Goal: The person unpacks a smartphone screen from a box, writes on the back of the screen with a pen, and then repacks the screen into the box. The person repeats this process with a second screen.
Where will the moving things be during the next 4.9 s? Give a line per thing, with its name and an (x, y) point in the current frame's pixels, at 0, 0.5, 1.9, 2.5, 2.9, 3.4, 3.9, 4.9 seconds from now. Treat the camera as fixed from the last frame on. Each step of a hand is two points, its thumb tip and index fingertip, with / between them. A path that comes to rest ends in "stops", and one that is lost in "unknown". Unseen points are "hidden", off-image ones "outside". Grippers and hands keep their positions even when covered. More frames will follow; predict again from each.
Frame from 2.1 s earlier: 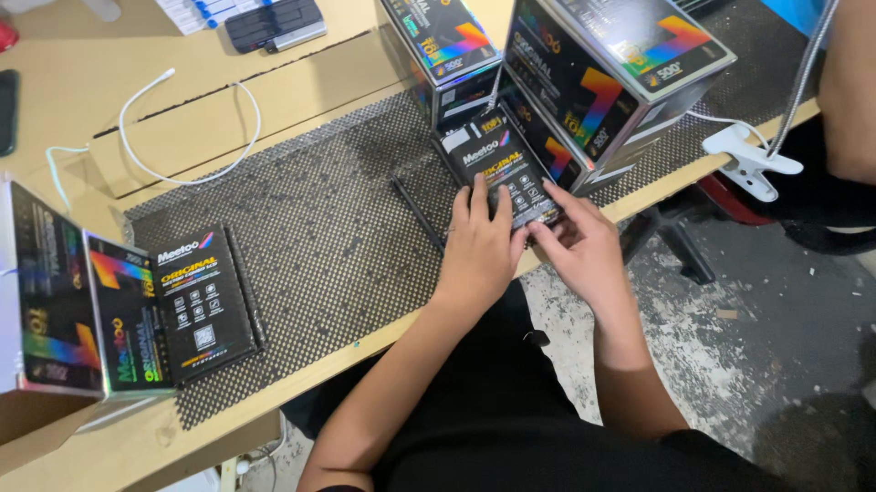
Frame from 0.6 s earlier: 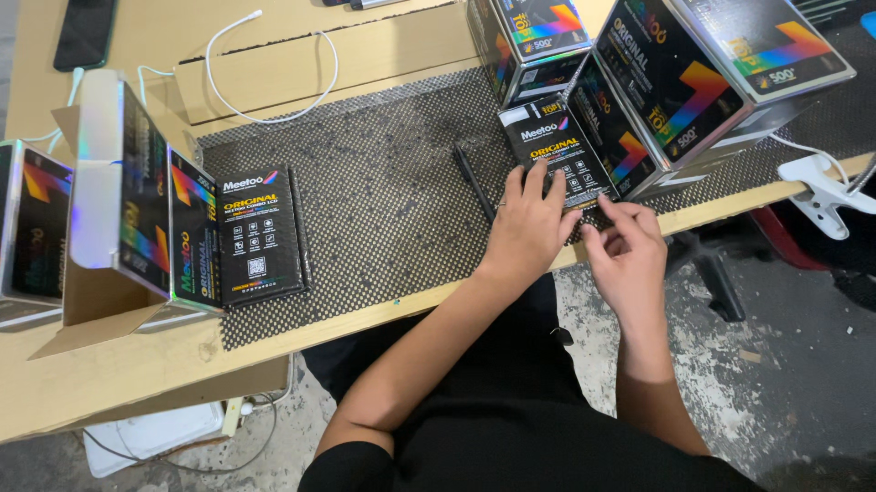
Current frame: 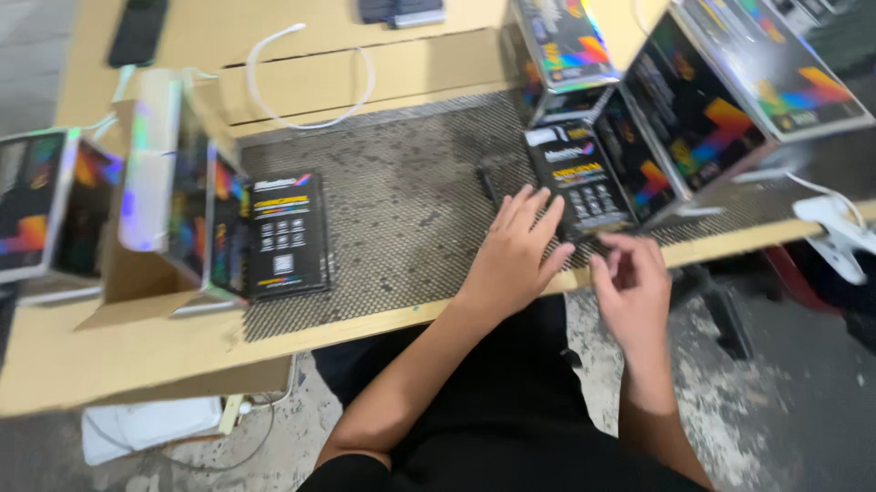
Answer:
black Meetoo screen packet: (286, 234) (389, 208) (425, 242) (417, 245) (426, 252) (421, 251) (438, 288) (400, 229)
smartphone screen: hidden hidden hidden hidden hidden hidden (527, 254) (560, 228)
left hand: (572, 247)/(560, 199) (430, 242)/(414, 218) (406, 288)/(378, 220) (406, 288)/(378, 222) (412, 288)/(389, 226) (412, 286)/(384, 231) (424, 309)/(415, 250) (403, 278)/(380, 239)
right hand: (594, 256)/(602, 236) (527, 295)/(519, 285) (503, 231)/(499, 229) (488, 241)/(492, 231) (503, 227)/(498, 221) (497, 232)/(494, 221) (531, 279)/(517, 255) (622, 259)/(606, 248)

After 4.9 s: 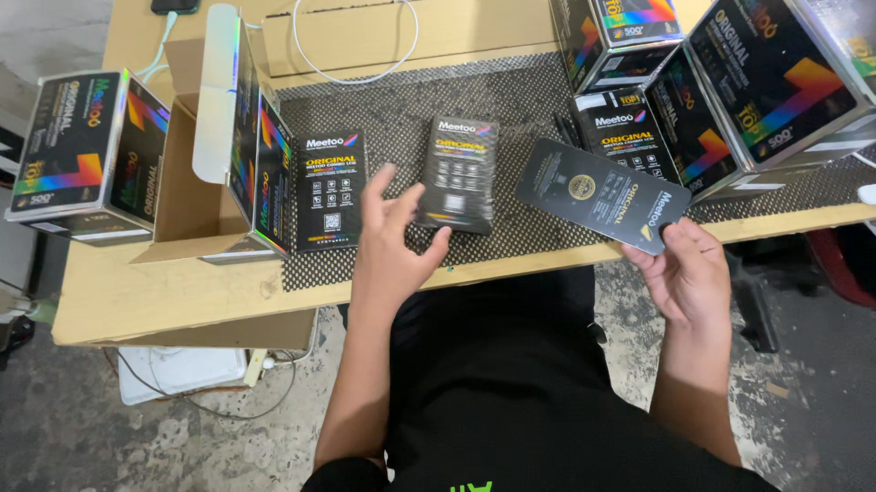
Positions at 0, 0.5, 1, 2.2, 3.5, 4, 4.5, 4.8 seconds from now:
smartphone screen: (602, 195) (540, 217) (540, 181) (461, 133) stops
clear printed protective film: (602, 195) (540, 217) hidden hidden hidden hidden hidden hidden
left hand: (442, 230)/(422, 190) (496, 264)/(486, 205) (514, 235)/(520, 188) (453, 174)/(449, 122) stops
right hand: (666, 229)/(649, 219) (625, 225)/(604, 217) (657, 190)/(578, 202) (463, 228)/(470, 232) (461, 221)/(465, 228) (473, 227)/(477, 243) (496, 220)/(481, 238) (497, 217)/(475, 236)

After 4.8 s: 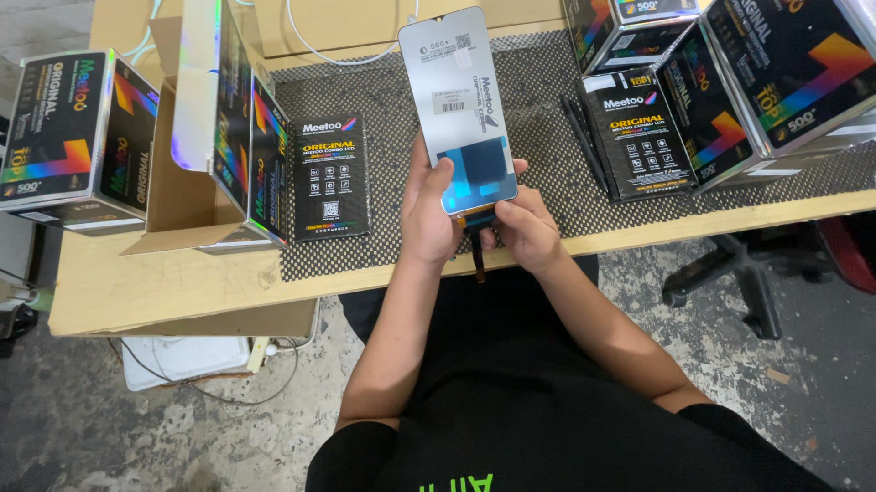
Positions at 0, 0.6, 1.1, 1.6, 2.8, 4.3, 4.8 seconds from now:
smartphone screen: (458, 112) (447, 110) (437, 111) (422, 108) (442, 112) (456, 118) (449, 109)
left hand: (453, 165)/(447, 111) (436, 160)/(436, 111) (431, 154)/(420, 105) (422, 148)/(407, 98) (434, 157)/(443, 110) (470, 189)/(440, 117) (468, 171)/(433, 116)
right hand: (499, 205)/(477, 225) (468, 211)/(484, 244) (462, 224)/(482, 239) (486, 274)/(491, 280) (465, 250)/(464, 223) (498, 167)/(507, 114) (459, 211)/(501, 109)

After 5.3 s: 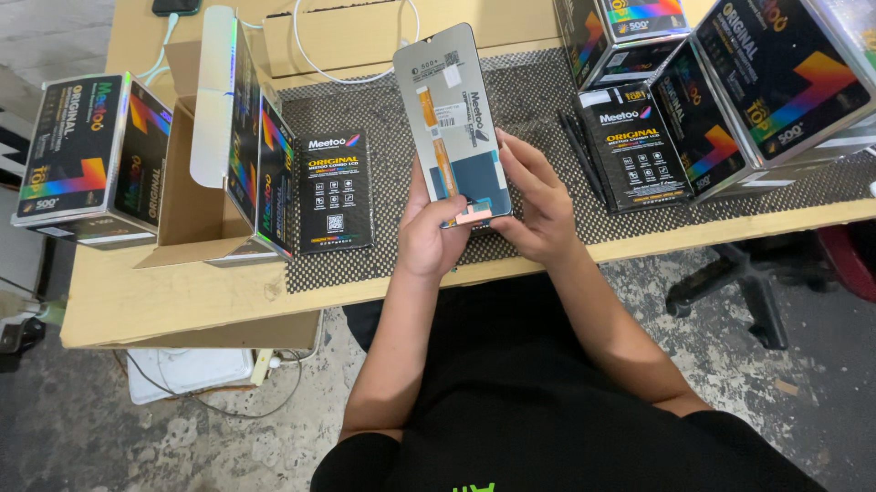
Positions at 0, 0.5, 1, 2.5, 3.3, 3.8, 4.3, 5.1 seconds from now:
smartphone screen: (453, 126) (460, 130) (499, 150) (521, 151) (517, 153) (494, 137) (489, 154) (460, 171)
clear printed protective film: hidden hidden hidden (521, 151) (519, 152) (499, 237) (526, 213) (472, 230)
left hand: (464, 194)/(436, 131) (462, 205)/(446, 135) (482, 225)/(475, 154) (483, 227)/(478, 203) (482, 228)/(481, 204) (472, 219)/(465, 196) (458, 233)/(444, 193) (404, 222)/(381, 183)
right hand: (490, 222)/(507, 149) (518, 219)/(504, 160) (542, 195)/(544, 144) (574, 130)/(573, 118) (577, 114)/(577, 121) (542, 288)/(542, 284) (604, 180)/(605, 181) (554, 214)/(554, 215)

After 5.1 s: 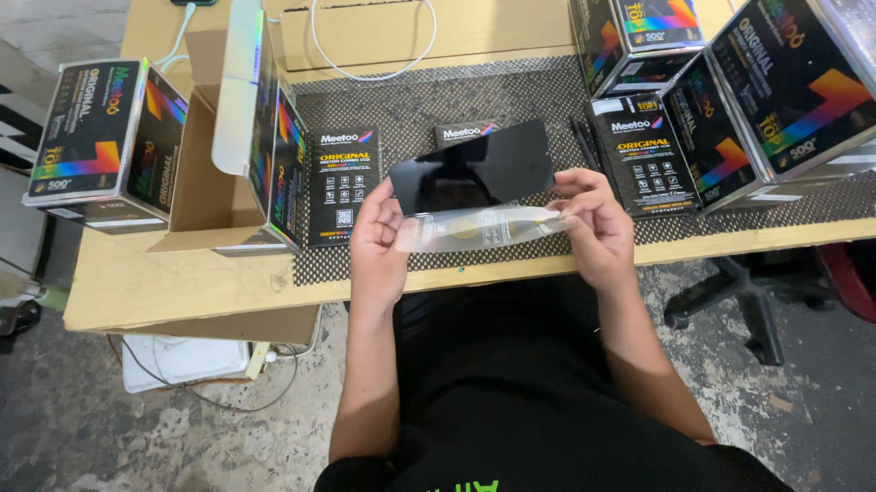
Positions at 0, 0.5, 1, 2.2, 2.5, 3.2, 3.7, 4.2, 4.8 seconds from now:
smartphone screen: (472, 169) (469, 170) (468, 172) (471, 173) (474, 175) (474, 176) (482, 183) (487, 191) (483, 199)
clear printed protective film: (482, 228) (480, 227) (480, 227) (479, 231) (483, 233) (482, 225) (485, 212) (487, 193) (483, 199)
left hand: (413, 218)/(393, 178) (399, 218)/(386, 186) (402, 220)/(390, 185) (401, 221)/(388, 187) (401, 222)/(390, 189) (406, 219)/(393, 187) (416, 227)/(405, 195) stops
right hand: (565, 216)/(564, 217) (558, 224)/(556, 224) (558, 224)/(555, 224) (560, 228)/(559, 229) (562, 232)/(563, 231) (566, 220)/(564, 224) (567, 206)/(570, 209) (576, 206)/(581, 204) (561, 219)/(568, 215)

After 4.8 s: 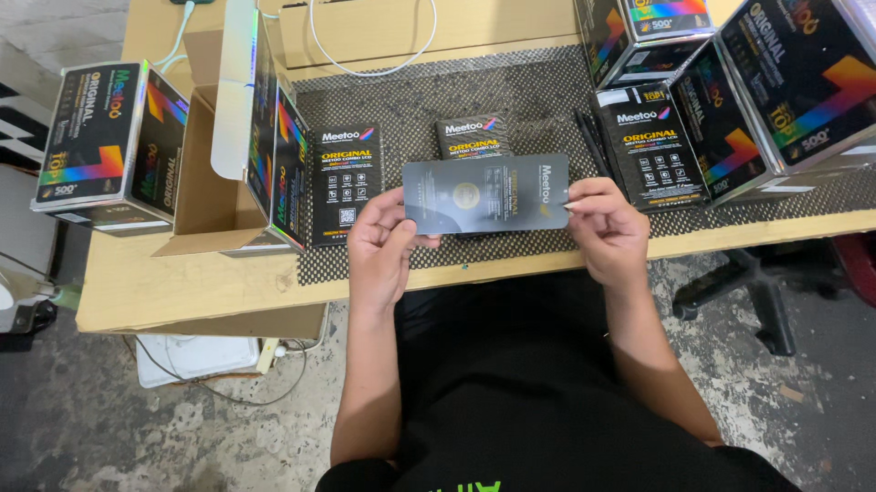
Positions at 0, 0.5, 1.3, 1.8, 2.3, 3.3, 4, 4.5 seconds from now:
smartphone screen: (486, 195) (491, 199) (496, 225) (499, 237) (504, 235) (505, 235) stops
clear printed protective film: (486, 195) (491, 198) (496, 218) (498, 218) (503, 215) (505, 216) (505, 212) (512, 205)
left hand: (414, 222)/(406, 190) (419, 223)/(412, 193) (430, 224)/(438, 208) (424, 218)/(438, 219) (423, 224)/(436, 218) (425, 219)/(444, 209) stops
right hand: (565, 214)/(572, 210) (573, 214)/(574, 214) (581, 209)/(580, 213) (583, 203)/(582, 207) (587, 197)/(586, 200) (590, 198)/(588, 202) (590, 186)/(588, 190) (593, 157)/(596, 168)

